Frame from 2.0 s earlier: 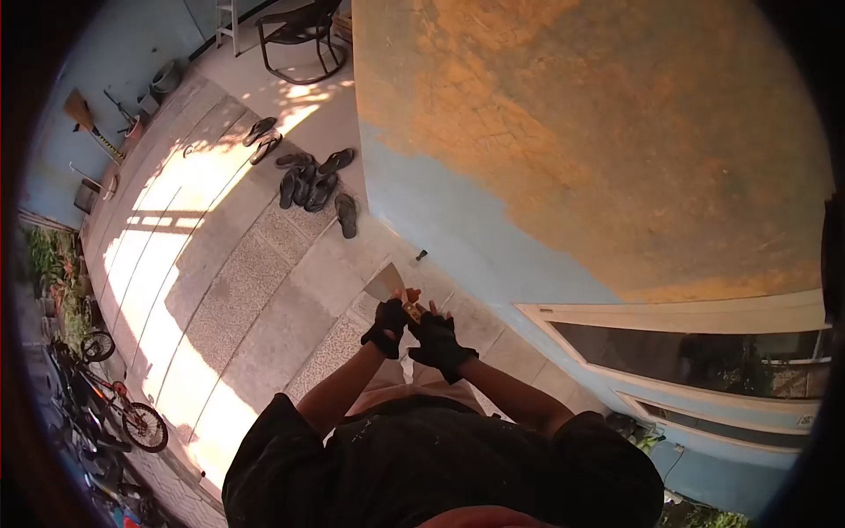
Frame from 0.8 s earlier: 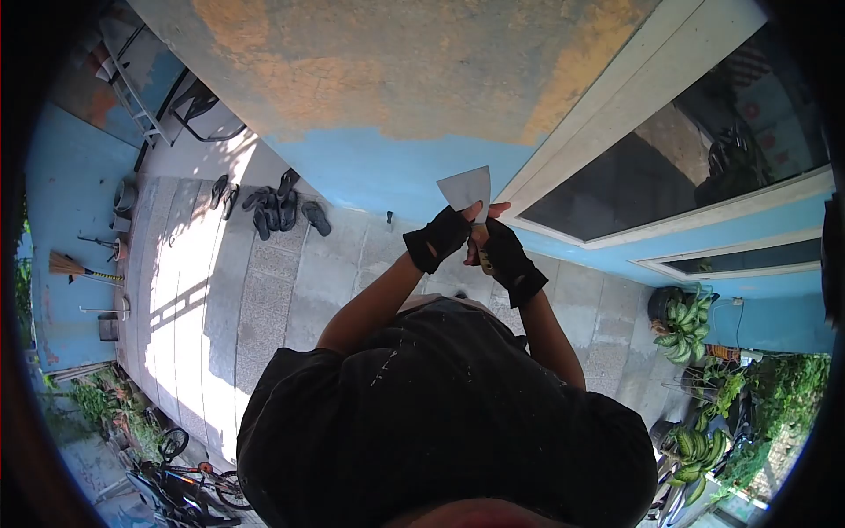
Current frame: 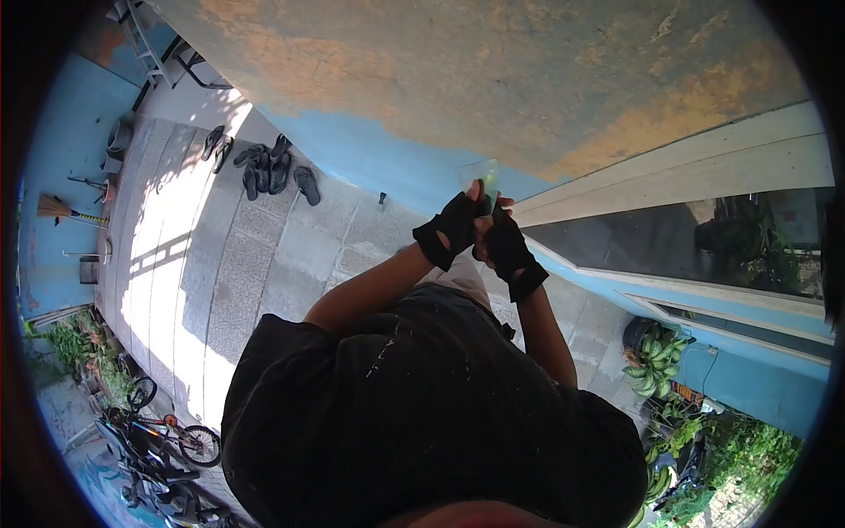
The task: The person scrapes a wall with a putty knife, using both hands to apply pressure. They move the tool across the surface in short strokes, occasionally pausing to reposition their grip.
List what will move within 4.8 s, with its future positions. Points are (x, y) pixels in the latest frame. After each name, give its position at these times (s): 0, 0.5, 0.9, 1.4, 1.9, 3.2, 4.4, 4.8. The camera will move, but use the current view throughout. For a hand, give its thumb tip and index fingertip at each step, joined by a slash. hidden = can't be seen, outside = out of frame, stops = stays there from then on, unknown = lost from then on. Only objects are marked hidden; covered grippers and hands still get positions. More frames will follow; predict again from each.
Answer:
putty knife with yellow and black handle: (483, 198) (497, 174) (492, 173) (481, 169) (483, 169) (493, 173) (485, 164) (484, 159)
left hand: (471, 179)/(499, 197) (479, 160)/(505, 178) (471, 155)/(495, 177) (465, 155)/(486, 177) (467, 153)/(489, 175) (507, 180)/(487, 163) (497, 172)/(482, 160) (492, 171)/(486, 159)
right hand: (478, 221)/(479, 218) (493, 202)/(495, 193) (491, 202)/(492, 190) (485, 205)/(487, 192) (482, 198)/(483, 188) (493, 201)/(492, 199) (487, 197)/(489, 174) (484, 199)/(480, 170)

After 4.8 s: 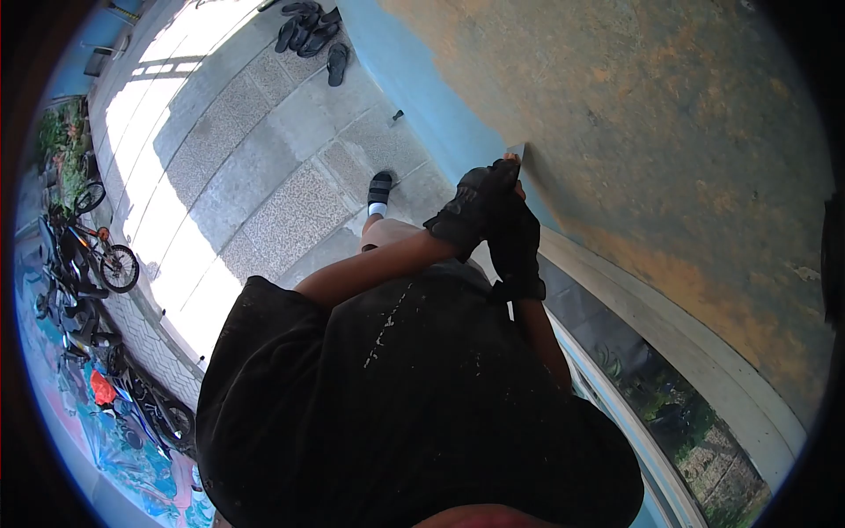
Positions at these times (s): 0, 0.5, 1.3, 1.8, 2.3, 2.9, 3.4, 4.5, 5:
putty knife with yellow and black handle: (514, 165) (502, 152) (509, 162) (499, 151) (492, 155) (522, 191) (529, 187) (508, 161) (515, 175)
left hand: (513, 181)/(516, 165) (506, 172)/(505, 158) (512, 181)/(513, 163) (505, 173)/(504, 158) (493, 167)/(486, 144) (508, 176)/(533, 208) (518, 167)/(534, 210) (498, 143)/(506, 179) (508, 151)/(513, 191)
right hand: (484, 205)/(502, 173) (477, 191)/(493, 159) (482, 197)/(502, 166) (473, 192)/(491, 164) (476, 187)/(487, 163) (507, 219)/(505, 213) (523, 206)/(514, 230) (493, 183)/(496, 178) (487, 199)/(501, 186)

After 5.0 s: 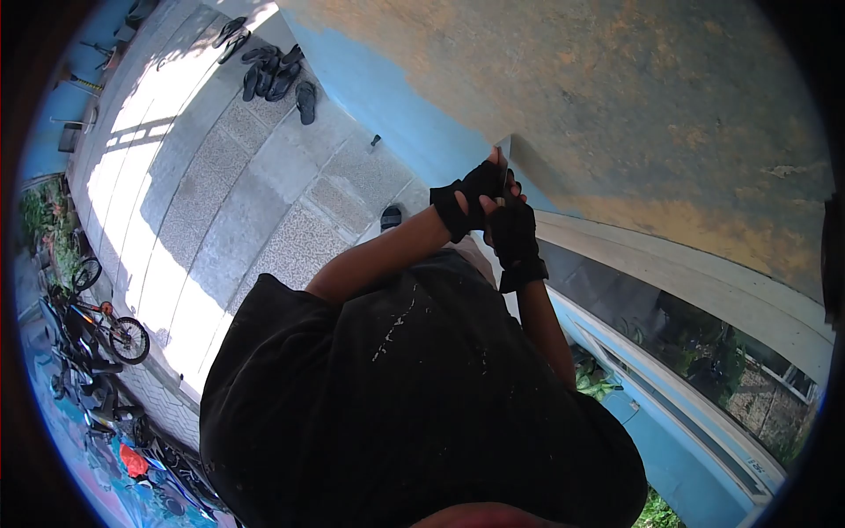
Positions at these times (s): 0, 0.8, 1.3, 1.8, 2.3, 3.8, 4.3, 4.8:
putty knife with yellow and black handle: (506, 168) (500, 158) (494, 154) (497, 160) (479, 137) (487, 159) (492, 159) (474, 139)
left hand: (494, 148)/(507, 183) (483, 138)/(501, 170) (479, 137)/(497, 170) (485, 140)/(500, 175) (463, 122)/(483, 153) (476, 141)/(492, 176) (482, 140)/(496, 175) (457, 128)/(484, 151)
right hand: (485, 195)/(495, 182) (494, 176)/(492, 178) (495, 171)/(488, 175) (490, 182)/(490, 177) (481, 157)/(475, 157) (485, 182)/(483, 177) (493, 178)/(487, 179) (475, 155)/(469, 159)

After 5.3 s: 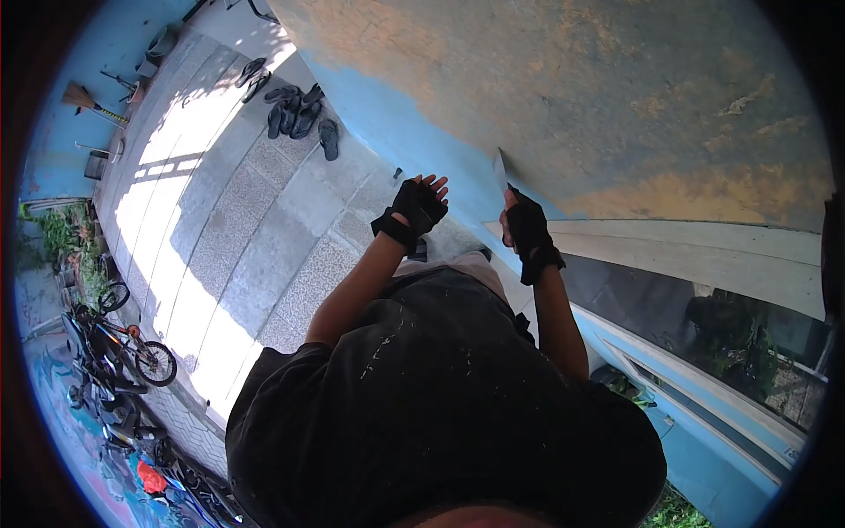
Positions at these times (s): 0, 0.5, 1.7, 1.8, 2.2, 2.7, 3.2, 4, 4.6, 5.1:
putty knife with yellow and black handle: (503, 182) (472, 192) (520, 222) (516, 210) (471, 181) (476, 182) (494, 196) (526, 194) (499, 191) (499, 188)
left hand: (419, 175)/(433, 176) (423, 173)/(431, 172) (449, 204)/(462, 217) (445, 194)/(452, 213) (441, 182)/(443, 175) (416, 170)/(406, 181) (482, 179)/(501, 186) (490, 201)/(508, 207) (470, 215)/(502, 211) (462, 217)/(494, 221)
right hand: (502, 193)/(495, 192) (475, 200)/(473, 191) (522, 244)/(519, 224) (516, 234)/(515, 212) (465, 209)/(473, 186) (464, 210)/(477, 188) (492, 224)/(515, 187) (522, 231)/(528, 207) (494, 224)/(499, 195) (491, 229)/(498, 195)

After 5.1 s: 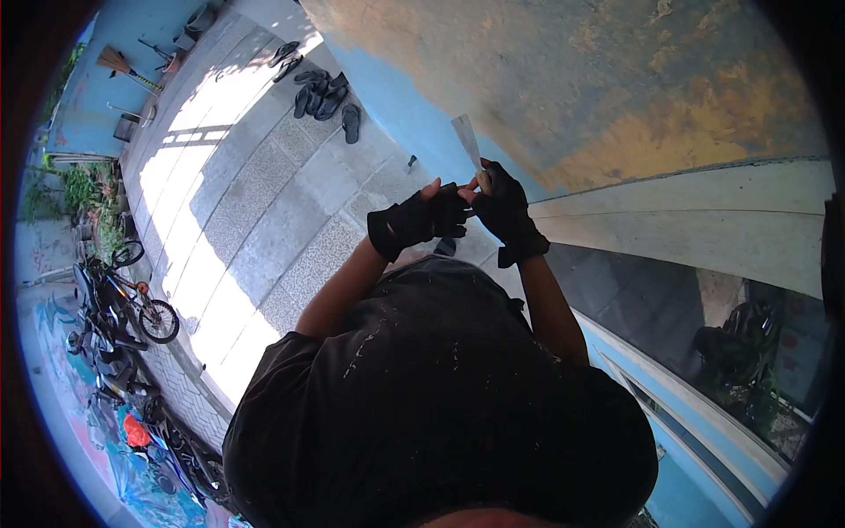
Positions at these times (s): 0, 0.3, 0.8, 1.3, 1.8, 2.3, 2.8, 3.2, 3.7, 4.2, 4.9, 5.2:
putty knife with yellow and black handle: (475, 156) (478, 150) (474, 157) (504, 173) (519, 180) (502, 164) (490, 143) (475, 133) (464, 147) (479, 184) (497, 162) (494, 161)
left hand: (435, 179)/(472, 190) (432, 175)/(473, 183) (412, 157)/(462, 158) (475, 179)/(492, 176) (490, 164)/(511, 172) (523, 186)/(506, 179) (499, 170)/(493, 164) (485, 176)/(485, 168) (475, 164)/(467, 170) (476, 161)/(499, 170) (486, 143)/(511, 177) (478, 140)/(491, 167)
right hand: (464, 195)/(476, 163) (469, 183)/(480, 158) (469, 193)/(477, 163) (504, 198)/(510, 178) (510, 210)/(513, 191) (491, 198)/(492, 178) (484, 186)/(486, 159) (470, 178)/(469, 160) (457, 177)/(460, 155) (473, 188)/(473, 180) (491, 167)/(484, 185) (484, 179)/(487, 181)

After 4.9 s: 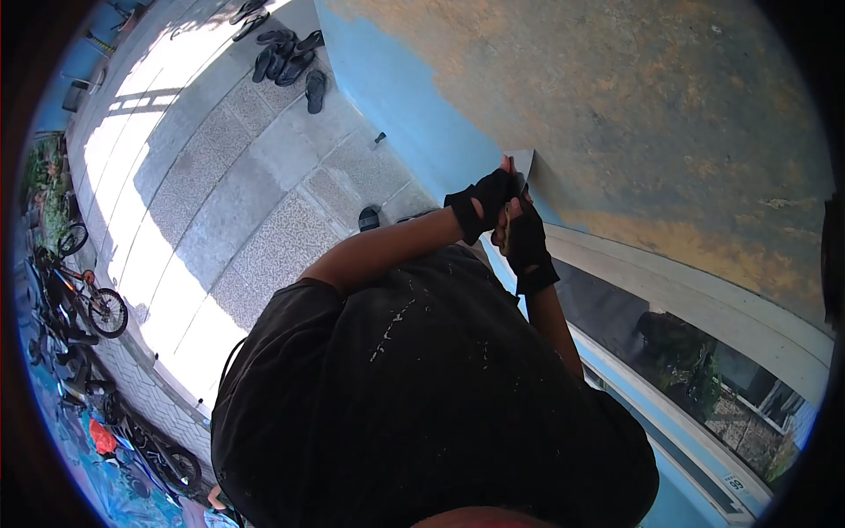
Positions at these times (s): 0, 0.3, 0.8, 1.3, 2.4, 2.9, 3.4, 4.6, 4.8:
putty knife with yellow and black handle: (519, 185) (512, 180) (499, 166) (510, 183) (515, 178) (510, 179) (515, 177) (513, 178) (481, 171)
left hand: (504, 158)/(524, 197) (500, 156)/(510, 187) (490, 144)/(498, 172) (505, 158)/(508, 189) (504, 161)/(512, 189) (502, 163)/(510, 187) (506, 161)/(517, 186) (496, 155)/(518, 182) (466, 136)/(489, 158)
right hand: (519, 195)/(508, 212) (501, 200)/(498, 197) (496, 186)/(493, 187) (502, 201)/(499, 199) (508, 198)/(503, 194) (507, 200)/(510, 186) (511, 202)/(504, 199) (515, 202)/(506, 191) (525, 203)/(518, 190)

